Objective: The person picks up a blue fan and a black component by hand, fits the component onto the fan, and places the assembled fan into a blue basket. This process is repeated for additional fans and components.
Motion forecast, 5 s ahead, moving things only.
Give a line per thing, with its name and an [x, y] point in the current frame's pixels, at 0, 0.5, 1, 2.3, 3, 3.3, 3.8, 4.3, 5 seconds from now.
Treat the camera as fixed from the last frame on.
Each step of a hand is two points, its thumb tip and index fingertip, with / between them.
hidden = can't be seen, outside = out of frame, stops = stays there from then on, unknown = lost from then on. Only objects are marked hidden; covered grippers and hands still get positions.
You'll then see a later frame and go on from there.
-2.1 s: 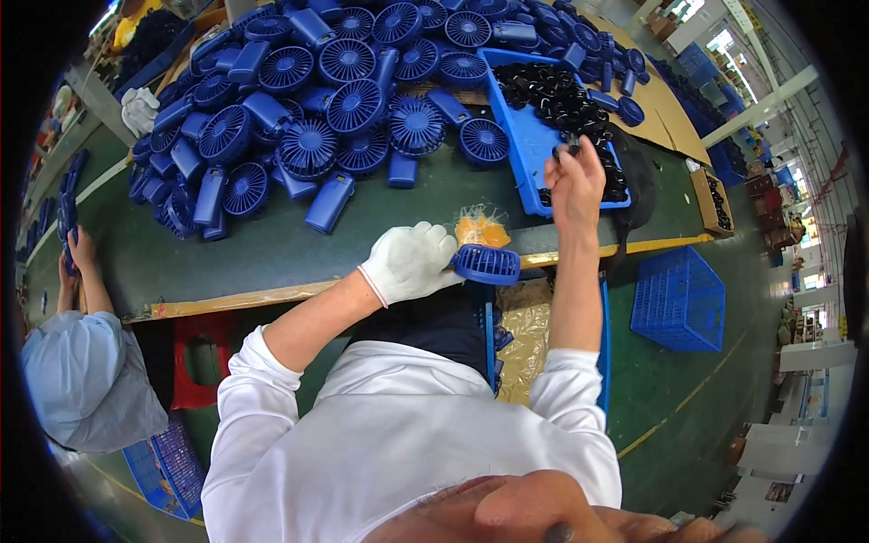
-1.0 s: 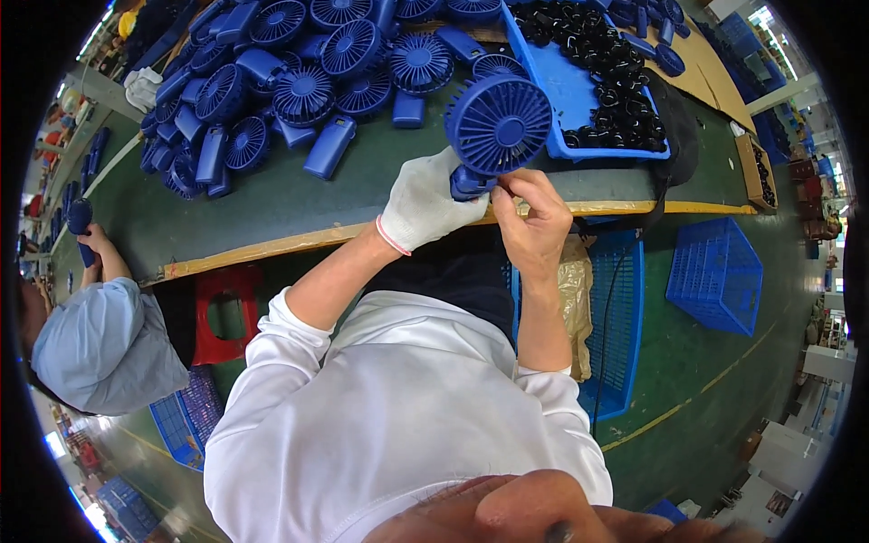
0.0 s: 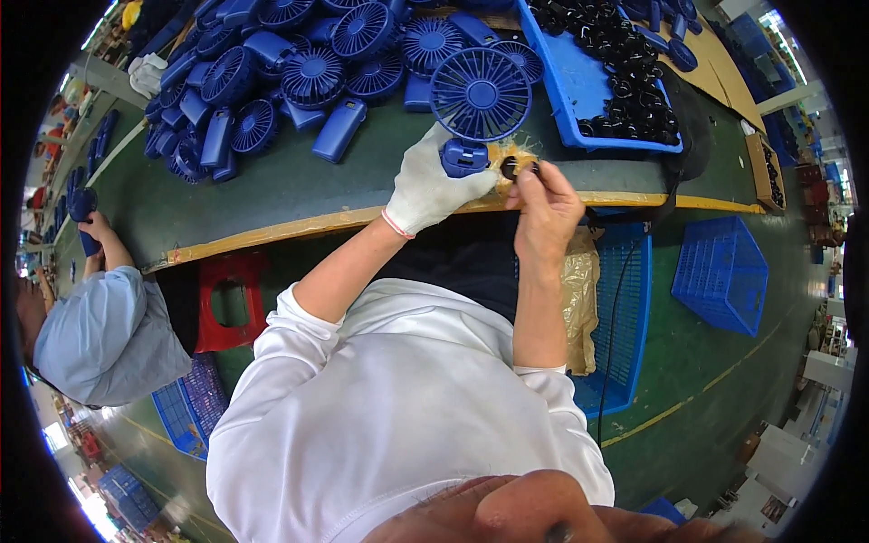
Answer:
blue handheld fan: [477, 111] [501, 129] [531, 149] [542, 95] [528, 97] stops
blue handheld fan: [511, 56] [511, 56] [511, 56] [495, 4] [438, 177] [437, 171] [439, 179] [366, 97] [438, 113]
black plastic clip: [517, 168] [482, 166] [519, 171] hidden hidden hidden hidden hidden hidden
black plastic clip: hidden hidden hidden hidden hidden hidden [581, 22] [542, 114] [444, 156]
left hand: [491, 172]/[475, 149] [505, 180]/[480, 175] [511, 154]/[513, 186] [456, 40]/outside [432, 205]/[405, 180] [425, 193]/[405, 172] [427, 202]/[408, 182] [403, 143]/[410, 140] [468, 161]/[453, 160]
right hand: [515, 175]/[519, 162] [508, 171]/[494, 181] [539, 151]/[505, 151] [526, 130]/[546, 121] [569, 32]/[566, 19] [591, 41]/[587, 35] [578, 26]/[584, 15] [540, 115]/[541, 110] [491, 148]/[455, 166]

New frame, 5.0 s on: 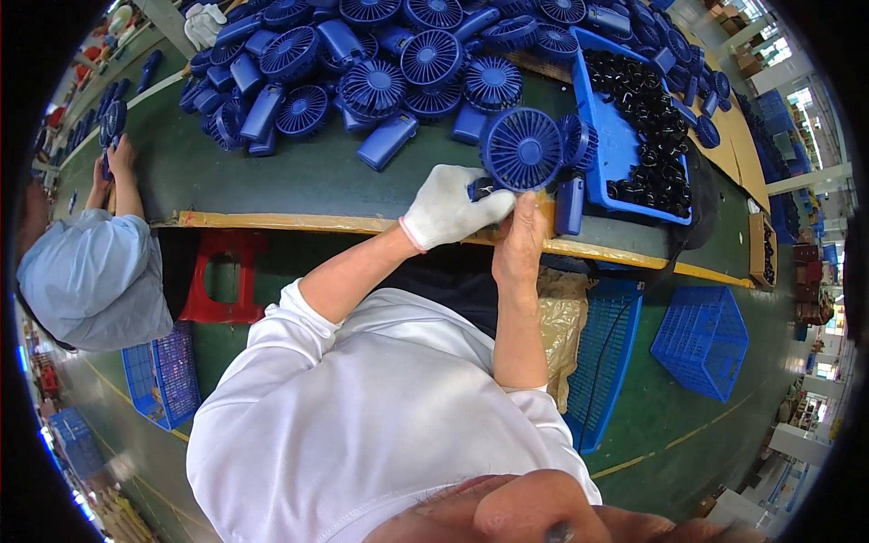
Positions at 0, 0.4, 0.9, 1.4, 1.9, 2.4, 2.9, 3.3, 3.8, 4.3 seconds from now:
blue handheld fan: [513, 159] [532, 183] [548, 151] [547, 159] stops
blue handheld fan: [486, 94] [486, 94] [489, 80] [468, 140] [485, 160] [485, 163] [461, 147] [449, 148] [543, 205] [519, 171]
blue handheld fan: hidden hidden hidden [475, 97] [475, 97] [475, 97] [475, 97] [475, 97] [475, 97] [495, 90]
black plastic clip: [483, 189] [537, 213] hidden hidden hidden hidden hidden hidden hidden hidden
black plastic clip: hidden hidden hidden hidden [608, 98] [611, 127] [475, 168] [430, 178] hidden hidden
left hand: [505, 199]/[488, 194] [499, 176]/[507, 205] [483, 128]/[476, 106] [417, 170]/[426, 140] [454, 189]/[445, 158] [469, 184]/[435, 176] [436, 156]/[464, 179] [452, 182]/[452, 205] [491, 192]/[495, 180] [449, 93]/[467, 67]
right hand: [529, 192]/[490, 200] [504, 190]/[513, 187] [525, 164]/[549, 166] [605, 120]/[613, 118] [612, 103]/[611, 101] [603, 134]/[601, 130] [474, 177]/[478, 171] [468, 207]/[475, 196] [498, 214]/[523, 194] [499, 191]/[546, 166]

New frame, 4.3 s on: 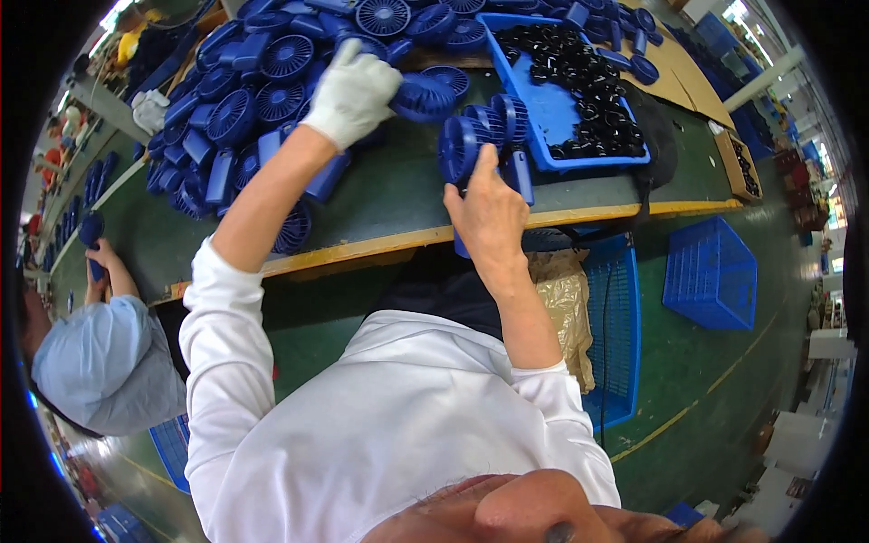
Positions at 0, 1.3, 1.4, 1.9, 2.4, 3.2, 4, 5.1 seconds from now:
blue handheld fan: [515, 138] [515, 138] [515, 138] [515, 138] [515, 138] [515, 138] [555, 307] [544, 326]
blue handheld fan: [485, 129] [485, 129] [485, 129] [485, 129] [485, 129] [485, 129] [545, 305] [539, 322]
blue handheld fan: [460, 163] [435, 138] [435, 138] [435, 138] [435, 138] [447, 144] [530, 307] [535, 326]
blue handheld fan: [414, 95] [349, 162] [351, 162] [359, 179] [385, 187] [416, 155] [494, 277] hidden
black plastic clip: hidden [455, 163] [405, 194] [382, 208] [400, 221] hidden hidden hidden
left hand: [381, 111]/[389, 83] [364, 183]/[379, 195] [377, 190]/[393, 189] [397, 206]/[401, 224] [407, 215]/[416, 238] [413, 177]/[416, 173] [466, 312]/[465, 307] [218, 226]/[215, 206]
right hand: [451, 187]/[487, 151] [460, 181]/[468, 172] [412, 219]/[420, 211] [399, 229]/[403, 219] [436, 216]/[409, 226] [437, 186]/[463, 170] [514, 347]/[525, 336] [536, 333]/[537, 337]

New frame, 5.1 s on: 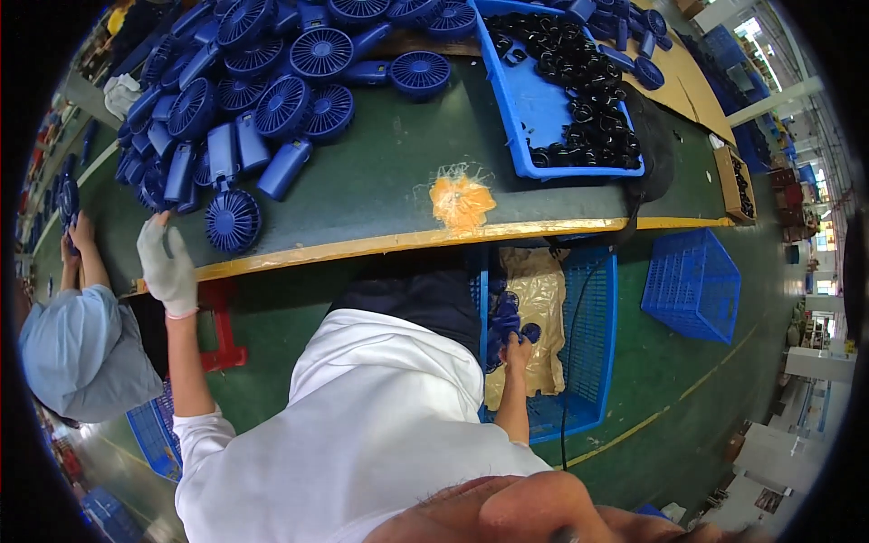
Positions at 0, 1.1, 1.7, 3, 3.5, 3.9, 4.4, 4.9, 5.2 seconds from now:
blue handheld fan: [231, 204] [320, 195] [277, 157] [408, 157] [459, 118] stops
blue handheld fan: [310, 136] [310, 136] [310, 136] [310, 136] [322, 135] [388, 177] [393, 184] [374, 146] [358, 134]
black plastic clip: hidden [530, 64] [361, 186] [425, 186] [476, 140] [476, 140] [476, 140] hidden hidden
left hand: [176, 229]/[171, 210] [331, 220]/[302, 209] [306, 185]/[323, 178] [359, 189]/[363, 189] [323, 165]/[298, 146] [363, 210]/[352, 180] [378, 212]/[353, 192] [378, 184]/[374, 188] [378, 181]/[384, 164]
right hand: [505, 332]/[506, 335] [531, 63]/[532, 52] [376, 205]/[382, 182] [403, 185]/[418, 171] [491, 107]/[512, 108] [532, 59]/[532, 58] [548, 74]/[548, 73] [555, 87]/[551, 85] [558, 94]/[567, 104]

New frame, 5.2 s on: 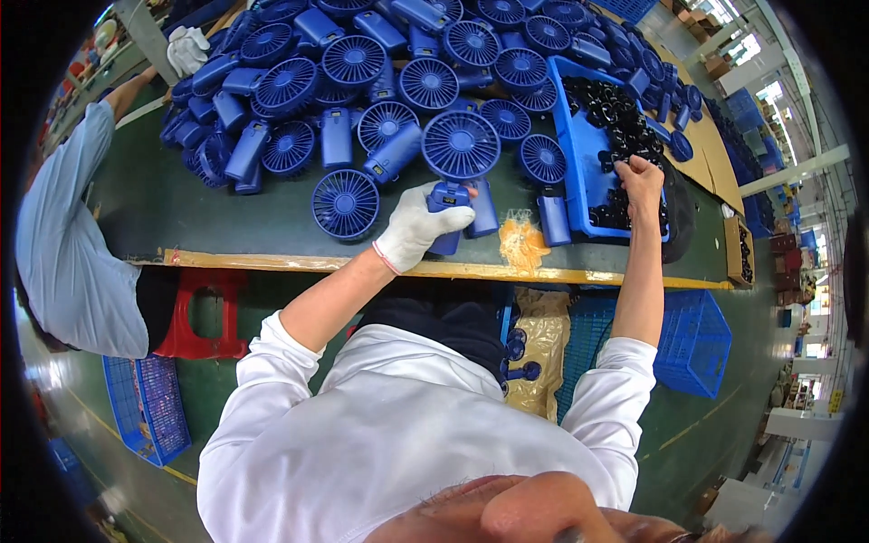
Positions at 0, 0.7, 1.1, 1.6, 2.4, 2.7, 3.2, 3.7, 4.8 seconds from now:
blue handheld fan: [456, 163] [488, 180] [489, 195] [560, 225] [525, 172] [529, 185] stops
blue handheld fan: hidden [456, 149] [456, 149] [456, 149] [463, 193] [490, 231] [499, 233] [507, 218] [426, 213]
black plastic clip: [611, 162] [471, 214] [460, 225] [552, 251] hidden hidden hidden hidden hidden
black plastic clip: hidden hidden hidden hidden hidden hidden hidden [600, 171] [410, 249]
left hand: [466, 212]/[467, 196] [479, 214]/[470, 223] [480, 231]/[469, 227] [503, 219]/[492, 208] [433, 235]/[440, 192] [447, 238]/[459, 220] [486, 261]/[460, 226] [487, 248]/[463, 223] [433, 246]/[435, 267]
right hand: [612, 160]/[619, 170] [485, 221]/[481, 227] [518, 221]/[474, 222] [522, 227]/[535, 218] [505, 193]/[534, 194] [597, 167]/[607, 169] [608, 142]/[610, 141] [585, 168]/[587, 163] [461, 269]/[466, 259]

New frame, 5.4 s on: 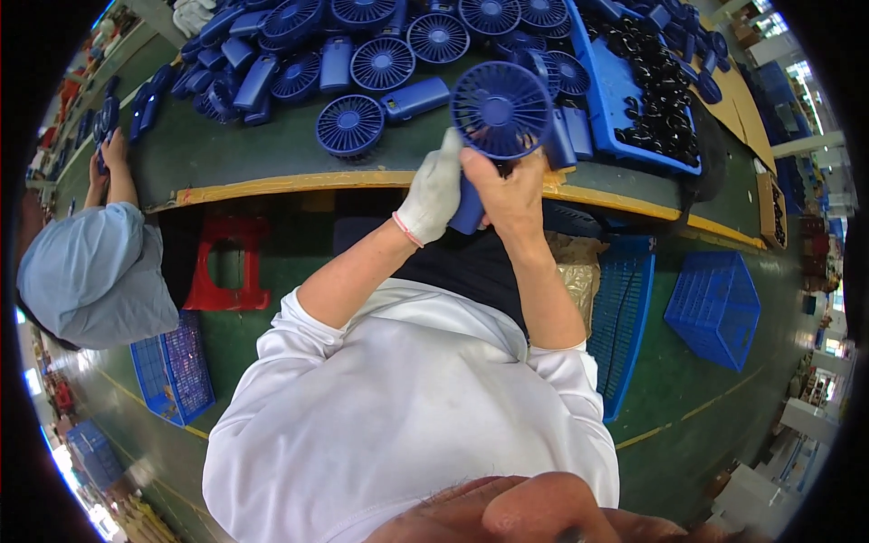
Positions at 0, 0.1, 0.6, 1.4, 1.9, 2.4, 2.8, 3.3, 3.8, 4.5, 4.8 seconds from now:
blue handheld fan: [570, 91] [570, 91] [570, 91] [548, 108] [562, 147] [544, 310] hidden hidden hidden hidden hidden
blue handheld fan: [546, 88] [546, 88] [546, 88] [570, 126] [578, 173] [545, 314] hidden hidden hidden hidden hidden
blue handheld fan: [494, 133] [482, 131] [517, 107] [488, 135] [503, 197] [538, 324] hidden hidden hidden hidden hidden
blue handheld fan: [372, 117] [372, 117] [372, 117] [422, 111] [433, 102] [490, 120] [495, 142] [468, 146] [435, 58] [469, 74] [475, 85]
black plastic clip: [501, 167] [491, 170] [536, 125] hidden hidden hidden hidden hidden hidden hidden hidden
black plastic clip: hidden hidden hidden hidden hidden hidden hidden hidden [550, 111] [446, 105] [454, 117]
left hand: [463, 153]/[468, 136] [456, 156]/[459, 131] [365, 129]/[349, 108] [411, 124]/[403, 101] [409, 134]/[410, 102] [469, 130]/[479, 85] [473, 161]/[470, 118] [438, 155]/[437, 125] [446, 102]/[432, 97] [465, 115]/[451, 123] [467, 117]/[459, 130]
right hand: [465, 153]/[468, 139] [456, 159]/[474, 124] [515, 129]/[539, 119] [506, 182]/[522, 169] [518, 243]/[536, 229] [524, 329]/[529, 333] [608, 196]/[609, 198] [610, 95]/[608, 88] [546, 115]/[552, 100] [479, 102]/[460, 122] [489, 100]/[442, 107]

